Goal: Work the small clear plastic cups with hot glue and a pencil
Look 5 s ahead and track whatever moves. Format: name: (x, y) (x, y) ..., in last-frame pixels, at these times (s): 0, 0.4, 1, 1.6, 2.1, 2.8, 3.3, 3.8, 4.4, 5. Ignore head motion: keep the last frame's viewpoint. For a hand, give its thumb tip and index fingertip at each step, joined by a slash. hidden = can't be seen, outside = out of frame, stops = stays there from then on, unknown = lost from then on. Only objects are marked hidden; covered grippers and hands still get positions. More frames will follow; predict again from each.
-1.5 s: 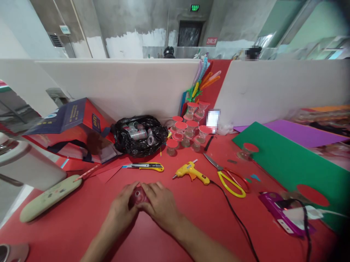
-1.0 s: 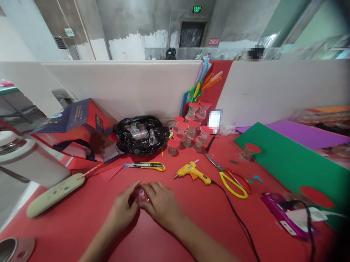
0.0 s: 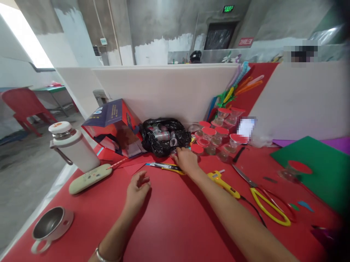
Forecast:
clear plastic cup: (176, 154) (159, 201) (144, 221) stops
clear plastic cup: hidden (164, 197) (168, 209) stops
yellow utility knife: (167, 167) (167, 167) (167, 167) (167, 167) (167, 167) (164, 168) (160, 172) (150, 180) (155, 181) (160, 182)
left hand: (150, 183)/(146, 174) (146, 179)/(141, 172) (138, 173)/(134, 169) (134, 171)/(131, 169) (135, 172)/(132, 169) (135, 171)/(134, 171) (133, 170)/(134, 168) (138, 172)/(139, 169) (142, 173)/(144, 170) (146, 167)/(147, 162)
right hand: (174, 154)/(177, 152) (162, 198)/(160, 190) (144, 176)/(141, 170) (139, 160)/(137, 160) (143, 156)/(140, 156) (170, 170)/(167, 166) (166, 175)/(162, 172) (152, 181)/(152, 180) (142, 178)/(138, 170) (149, 168)/(145, 161)

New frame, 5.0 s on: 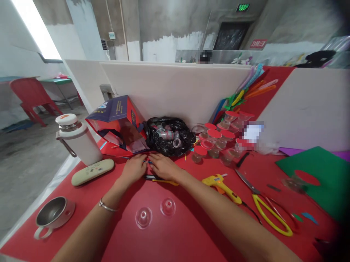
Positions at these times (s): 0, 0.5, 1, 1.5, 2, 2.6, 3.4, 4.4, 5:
large red paper sheet: (118, 153) (116, 151) (114, 148) stops
left hand: (147, 164)/(149, 160) (138, 159)/(143, 156) (138, 150)/(143, 147) (137, 149)/(143, 142) (142, 154)/(142, 142) (134, 153)/(131, 141) (140, 153)/(132, 140) (142, 150)/(132, 140) (140, 151)/(139, 152)
right hand: (150, 166)/(147, 158) (164, 163)/(159, 162) (165, 158)/(161, 158) (163, 160)/(162, 161) (163, 161)/(163, 163) (163, 160)/(163, 162) (164, 159)/(163, 161) (165, 153)/(165, 156) (162, 152)/(164, 153)

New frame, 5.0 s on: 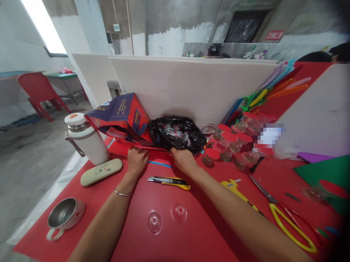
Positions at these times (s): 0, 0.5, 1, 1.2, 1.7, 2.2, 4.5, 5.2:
large red paper sheet: (121, 148) (124, 150) (126, 151) (124, 151) (131, 151) (157, 153) (165, 156) (185, 173)
left hand: (148, 152)/(147, 153) (155, 156)/(157, 152) (157, 160)/(159, 159) (155, 159)/(159, 155) (155, 157)/(159, 154) (160, 169)/(163, 161) (165, 156)/(165, 168) (170, 157)/(165, 175)
right hand: (171, 154)/(173, 154) (170, 155)/(172, 156) (169, 158)/(169, 157) (169, 158)/(169, 158) (169, 157)/(170, 157) (170, 147)/(170, 147) (153, 133)/(154, 138) (166, 149)/(159, 150)

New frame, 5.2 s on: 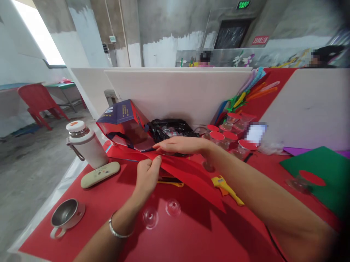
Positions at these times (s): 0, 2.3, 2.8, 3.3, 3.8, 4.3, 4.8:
large red paper sheet: (175, 170) hidden (184, 249) (172, 230) stops
yellow hot glue gun: (225, 188) (225, 188) (225, 188) (225, 188) (218, 183) (226, 178) (229, 178)
left hand: (160, 156)/(157, 172) (173, 169)/(171, 166) (180, 170)/(179, 165) (185, 177)/(186, 168) outside/(210, 240) (208, 259)/(209, 234) (209, 255)/(209, 233)

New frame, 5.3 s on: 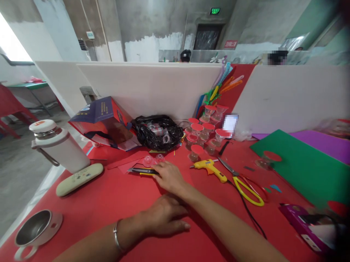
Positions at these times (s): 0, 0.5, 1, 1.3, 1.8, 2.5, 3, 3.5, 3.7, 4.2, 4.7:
yellow utility knife: (144, 172) (134, 160) (138, 163) stops
clear plastic cup: hidden hidden hidden hidden (240, 132) (245, 133) (253, 123) (270, 98) (237, 129) (170, 179) (178, 175)
left hand: (193, 230)/(190, 224) (171, 187)/(169, 197) (172, 178)/(174, 183) (172, 178)/(175, 181) (244, 162)/(245, 150) (250, 148)/(250, 134) (254, 147)/(254, 131) (274, 146)/(268, 155) (244, 160)/(241, 159) (179, 184)/(174, 167) (184, 174)/(177, 171)
right hand: (154, 175)/(150, 167) (143, 157)/(142, 155) (168, 155)/(165, 155) (238, 123)/(234, 124) (236, 128)/(238, 126) (241, 130)/(241, 127) (248, 114)/(248, 111) (275, 88)/(267, 88) (237, 127)/(235, 118) (175, 187)/(165, 170) (185, 189)/(194, 166)

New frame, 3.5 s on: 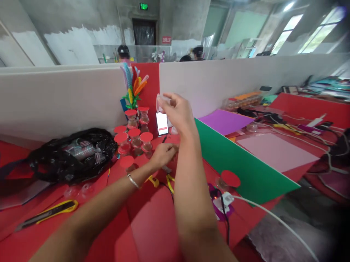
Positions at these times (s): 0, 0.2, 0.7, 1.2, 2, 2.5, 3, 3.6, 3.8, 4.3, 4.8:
clear plastic cup: (162, 104) (135, 145) (73, 237) (96, 217) (91, 221) (106, 222) (121, 206) stops
left hand: (180, 145)/(179, 154) (148, 177)/(151, 173) (84, 238)/(87, 210) (99, 214)/(99, 208) (88, 208)/(103, 208) (112, 231)/(112, 214) (122, 210)/(123, 199) (123, 209)/(125, 200) (121, 208)/(125, 200) (121, 209)/(125, 199) (122, 212)/(125, 200)
right hand: (157, 96)/(160, 94) (130, 146)/(133, 133) (81, 245)/(64, 227) (113, 225)/(113, 197) (121, 248)/(124, 225) (123, 227)/(122, 214) (124, 243)/(123, 226) (120, 221)/(119, 219) (101, 224)/(99, 222) (92, 229)/(94, 225) (96, 234)/(95, 225)

